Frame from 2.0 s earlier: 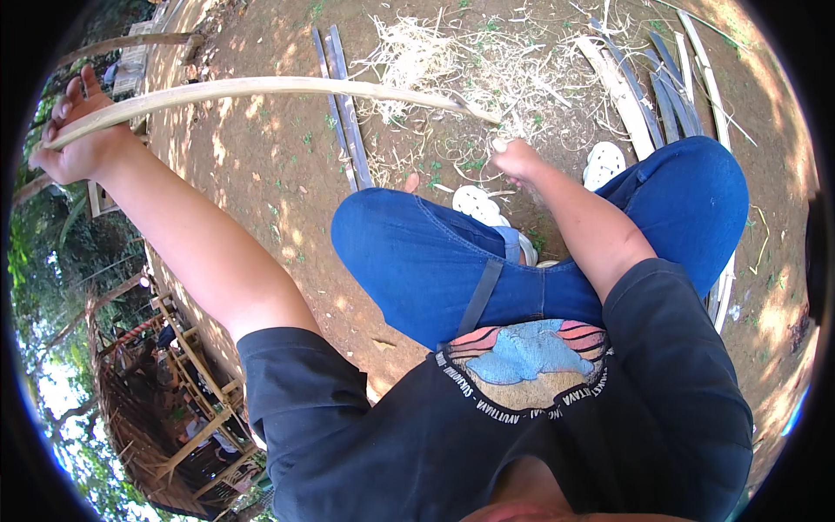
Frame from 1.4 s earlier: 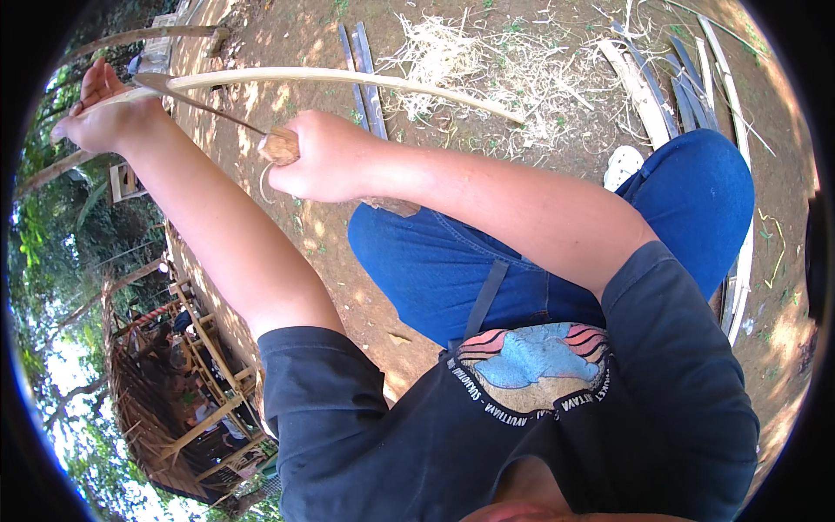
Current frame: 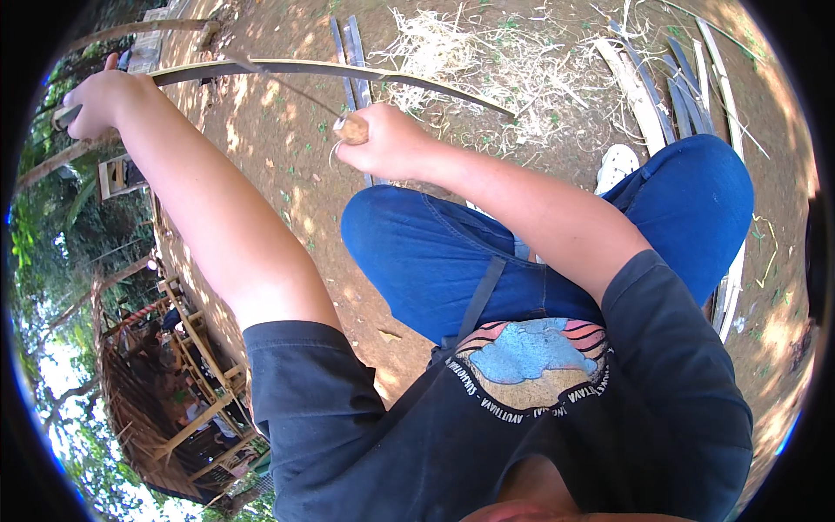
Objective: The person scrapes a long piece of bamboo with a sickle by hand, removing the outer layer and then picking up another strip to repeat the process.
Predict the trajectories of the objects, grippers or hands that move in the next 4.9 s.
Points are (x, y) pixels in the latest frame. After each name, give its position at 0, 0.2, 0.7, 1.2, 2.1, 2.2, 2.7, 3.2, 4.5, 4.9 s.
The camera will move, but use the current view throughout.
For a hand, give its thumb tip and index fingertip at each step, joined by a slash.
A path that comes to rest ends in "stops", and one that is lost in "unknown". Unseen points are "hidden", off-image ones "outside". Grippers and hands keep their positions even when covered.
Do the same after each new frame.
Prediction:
long pale bamboo strip: (290, 67) (289, 68) (288, 68) (278, 79) (280, 81) (278, 78) (277, 65) (289, 55) (284, 63) (285, 62)
wooden-handled sickle: (342, 121) (424, 128) (382, 115) (417, 101) (460, 119) (409, 119) (439, 127) (428, 121) (371, 124) (476, 123)
left hand: (72, 104)/(77, 112) (72, 109)/(77, 116) (73, 107)/(79, 116) (62, 146)/(77, 118) (54, 158)/(76, 115) (54, 164)/(79, 115) (51, 125)/(76, 93) (52, 119)/(74, 95) (47, 148)/(76, 99) (49, 141)/(77, 100)
right hand: (348, 149)/(364, 151) (414, 148)/(421, 152) (394, 146)/(404, 146) (408, 130)/(424, 134) (455, 141)/(462, 147) (401, 141)/(414, 145) (421, 145)/(429, 151) (430, 140)/(430, 142) (370, 149)/(385, 151) (465, 143)/(471, 147)

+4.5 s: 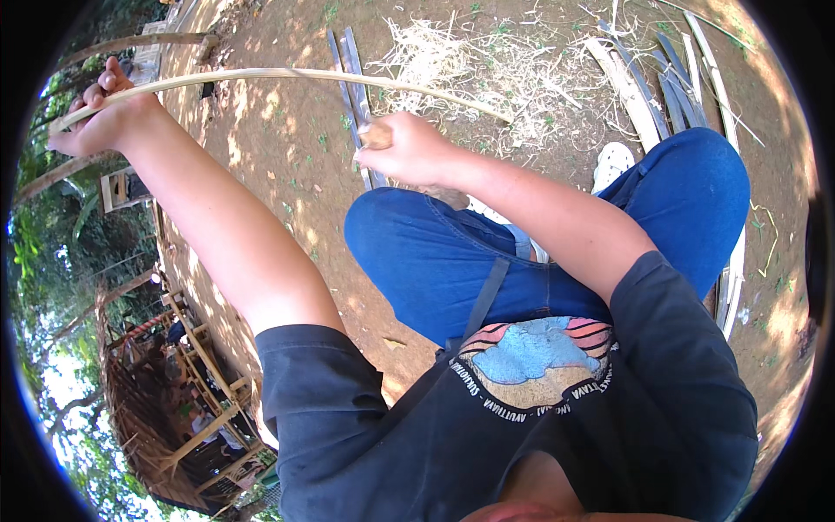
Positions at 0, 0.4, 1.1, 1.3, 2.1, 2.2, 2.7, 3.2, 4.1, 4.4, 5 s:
long pale bamboo strip: (284, 73) (285, 73) (290, 75) (288, 73) (286, 76) (281, 81) (287, 74) (246, 89) outside outside (214, 142)
wooden-handled sickle: (369, 130) (472, 127) (429, 125) (379, 125) (376, 140) (432, 132) (425, 130) (482, 109) outside outside (554, 68)
left hand: (55, 153)/(83, 106) (56, 146)/(84, 107) (63, 136)/(87, 107) (60, 132)/(85, 103) (55, 152)/(81, 116) (52, 161)/(78, 120) (54, 152)/(80, 115) (55, 168)/(84, 131) outside (452, 78)/(483, 88) (210, 113)/(242, 107)
right hand: (369, 154)/(384, 156) (462, 147)/(468, 151) (431, 145)/(438, 150) (386, 152)/(399, 156) (386, 160)/(393, 162) (424, 150)/(424, 153) (428, 151)/(432, 157) (466, 125)/(475, 131) outside outside (552, 25)/(547, 43)

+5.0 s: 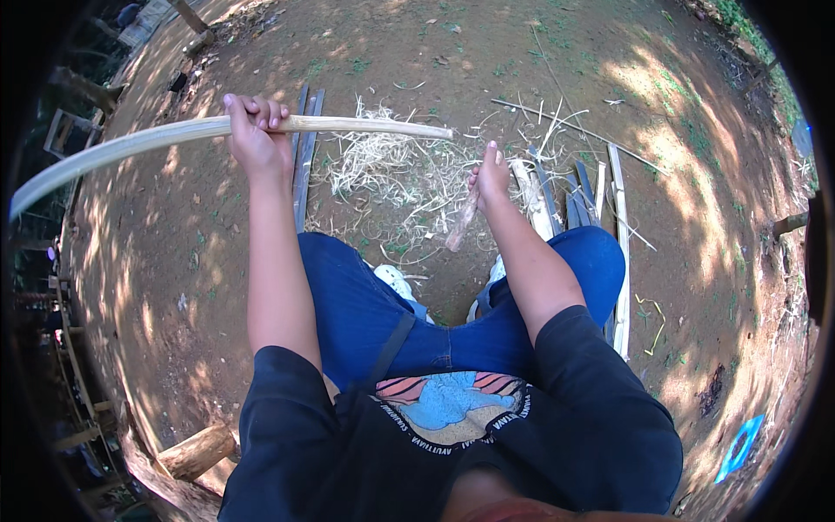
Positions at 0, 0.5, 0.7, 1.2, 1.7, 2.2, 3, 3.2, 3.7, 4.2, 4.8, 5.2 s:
long pale bamboo strip: (215, 127) (258, 129) (262, 137) (267, 136) (272, 127) (273, 115) (289, 97) (289, 100) (285, 99) (289, 96) (297, 91) (301, 90)
wooden-handled sickle: (481, 176) (414, 215) (374, 217) (378, 215) (391, 219) (399, 215) (372, 197) (410, 213) (405, 208) (402, 210) (376, 194) (389, 200)
left hand: (227, 100)/(253, 111) (279, 115)/(290, 135) (272, 119)/(285, 138) (265, 117)/(280, 134) (279, 107)/(290, 123) (283, 98)/(291, 111) (293, 83)/(300, 96) (296, 83)/(303, 95) (293, 81)/(297, 94) (293, 81)/(299, 93) (304, 75)/(309, 87) (309, 70)/(313, 83)
right hand: (492, 142)/(482, 156) (406, 219)/(410, 228) (369, 220)/(375, 229) (369, 221)/(375, 227) (386, 223)/(389, 228) (392, 220)/(396, 224) (370, 208)/(373, 217) (400, 217)/(403, 225) (397, 218)/(399, 223) (396, 218)/(398, 226) (376, 207)/(378, 213) (388, 210)/(390, 215)

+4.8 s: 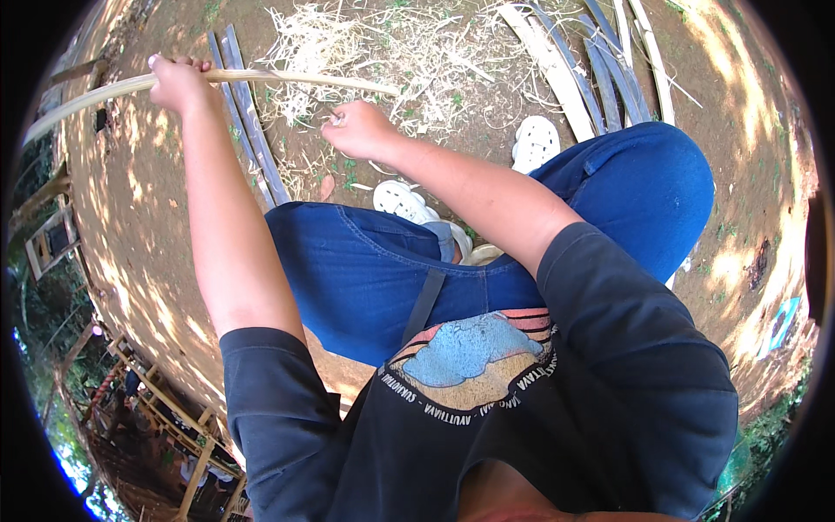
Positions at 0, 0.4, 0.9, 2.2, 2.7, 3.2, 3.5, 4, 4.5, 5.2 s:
long pale bamboo strip: (163, 80) (165, 76) (164, 74) (167, 64) (168, 66) (179, 57) (145, 96) (92, 194) (80, 204) (71, 228)
wooden-handled sickle: (334, 116) (354, 114) (354, 116) (412, 123) (423, 137) (393, 130) (368, 125) (354, 116) (378, 97) (437, 94)
left hand: (158, 59)/(174, 64) (158, 50)/(175, 55) (159, 47)/(176, 57) (165, 40)/(183, 50) (165, 41)/(182, 49) (169, 29)/(181, 43) (78, 97)/(94, 105) unknown
right hand: (340, 133)/(348, 136) (358, 128)/(364, 131) (357, 130)/(364, 133) (405, 139)/(412, 143) (416, 148)/(424, 151) (386, 140)/(392, 133) (364, 140)/(369, 130) (346, 137)/(351, 136) (374, 116)/(379, 119) (423, 100)/(428, 104)

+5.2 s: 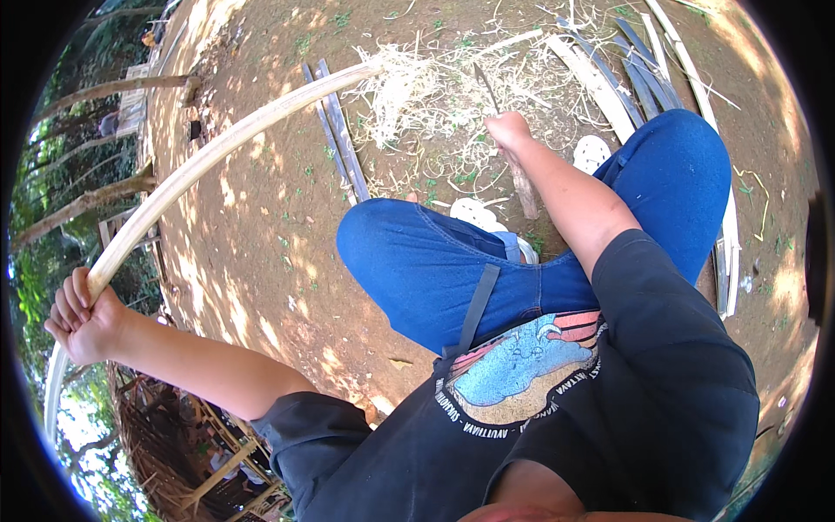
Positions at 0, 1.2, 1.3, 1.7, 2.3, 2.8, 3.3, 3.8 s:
long pale bamboo strip: (185, 176) (186, 187) (187, 184) (187, 180) (191, 171) (204, 171) (210, 179) (205, 198)
wooden-handled sickle: (500, 119) (401, 127) (393, 128) (402, 124) (402, 120) (400, 134) stops
left hand: (47, 318)/(70, 331) (61, 261)/(113, 272) (65, 248)/(115, 264) (49, 268)/(97, 284) (53, 237)/(103, 259) (71, 219)/(111, 240) (62, 245)/(99, 267) (56, 287)/(91, 311)
right hand: (488, 124)/(493, 128) (390, 137)/(397, 140) (385, 140)/(392, 142) (387, 137)/(390, 142) (394, 137)/(399, 143) (394, 145)/(397, 151) (398, 144)/(402, 150) (407, 146)/(413, 150)

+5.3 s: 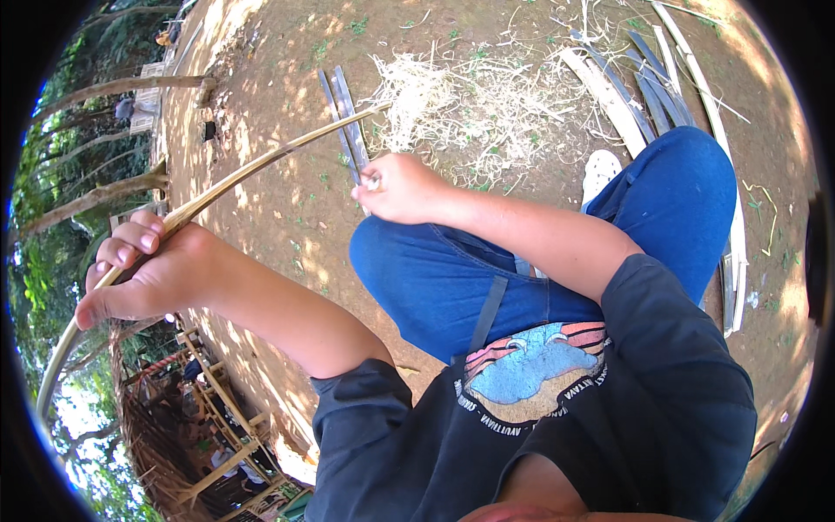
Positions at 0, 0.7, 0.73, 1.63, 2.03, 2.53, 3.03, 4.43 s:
long pale bamboo strip: (193, 207) (198, 212) (197, 205) (209, 199) (210, 210) (216, 211) (215, 232) (228, 216)
wooden-handled sickle: (369, 179) (416, 148) (408, 141) (406, 151) (435, 145) (488, 134) (374, 182) (399, 164)
left hand: (85, 354)/(112, 271) (72, 418)/(76, 338) (72, 409)/(79, 328) (60, 405)/(72, 340) (60, 394)/(69, 344) (99, 472)/(98, 443) (111, 408)/(119, 355) (88, 429)/(96, 372)
right hand: (362, 190)/(373, 192) (407, 160)/(413, 164) (403, 159)/(409, 164) (403, 163)/(413, 168) (429, 160)/(436, 164) (478, 145)/(482, 149) (367, 193)/(374, 194) (404, 166)/(410, 172)

